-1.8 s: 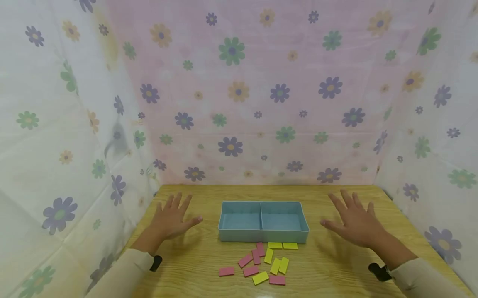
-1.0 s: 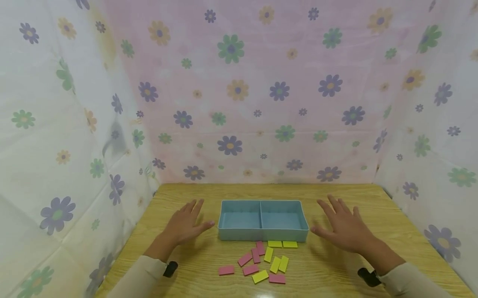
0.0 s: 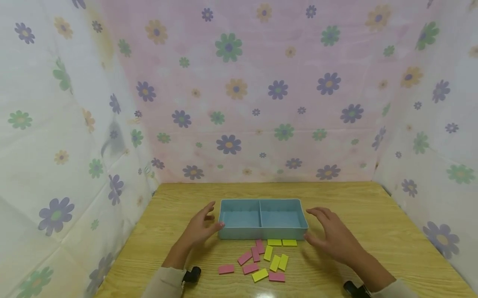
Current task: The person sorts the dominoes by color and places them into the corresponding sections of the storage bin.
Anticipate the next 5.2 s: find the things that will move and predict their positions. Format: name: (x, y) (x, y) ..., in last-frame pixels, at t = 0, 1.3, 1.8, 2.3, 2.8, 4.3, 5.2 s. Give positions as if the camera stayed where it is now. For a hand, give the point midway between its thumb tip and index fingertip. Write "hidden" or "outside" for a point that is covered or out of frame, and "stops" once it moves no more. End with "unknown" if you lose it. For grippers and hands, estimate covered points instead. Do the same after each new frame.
yellow domino: (289, 243) (289, 243) (290, 243) (291, 247) (291, 248) (292, 250) (293, 254)
right hand: (310, 225) (298, 248) (298, 253) stops

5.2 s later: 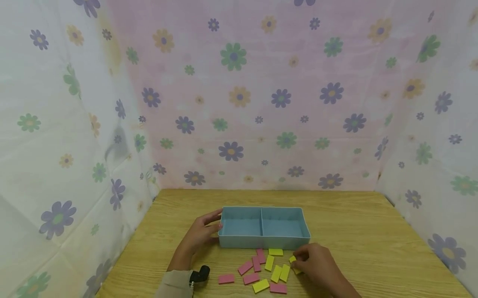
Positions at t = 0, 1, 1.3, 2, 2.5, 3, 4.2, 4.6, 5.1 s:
yellow domino: (294, 263) (285, 248) (282, 240) (270, 231) (263, 222) (256, 214) (237, 213) (235, 219) (231, 223)
right hand: (297, 263) (289, 245) (287, 238) (274, 228) (267, 220) (261, 212) (243, 212) (240, 218) (238, 223)

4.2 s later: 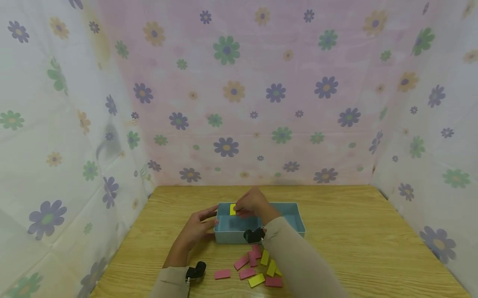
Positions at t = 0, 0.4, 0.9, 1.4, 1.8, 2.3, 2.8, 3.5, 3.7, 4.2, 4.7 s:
yellow domino: (233, 209) (231, 215) (227, 220) (224, 223) stops
right hand: (238, 208) (236, 215) (233, 220) (231, 223) (227, 215) (226, 212) (224, 213) (229, 212) (235, 211) (252, 214) (271, 222)

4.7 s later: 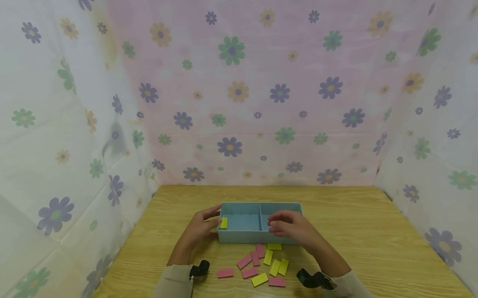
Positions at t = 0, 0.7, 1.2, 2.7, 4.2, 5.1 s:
right hand: (275, 222) (290, 235) (294, 261) (292, 262) (292, 263) (292, 258)

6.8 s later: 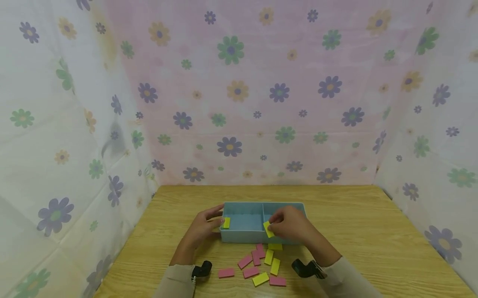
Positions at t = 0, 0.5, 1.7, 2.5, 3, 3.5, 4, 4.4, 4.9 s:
yellow domino: (269, 229) (261, 219) (243, 212) (237, 217) (236, 220) stops
right hand: (273, 228) (265, 217) (247, 212) (244, 217) (244, 222) (244, 219) (241, 212) stops

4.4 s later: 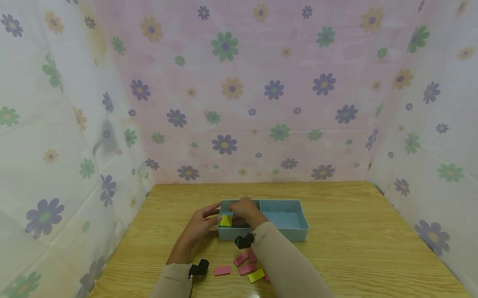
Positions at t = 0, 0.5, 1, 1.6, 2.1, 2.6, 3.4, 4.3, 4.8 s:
yellow domino: (270, 264) (270, 264) (270, 264) (270, 264) (270, 264) (270, 264) (272, 262) (279, 260) (280, 260)
right hand: (236, 210) (235, 212) (245, 207) (271, 212) (286, 228) (286, 252) (281, 258) stops

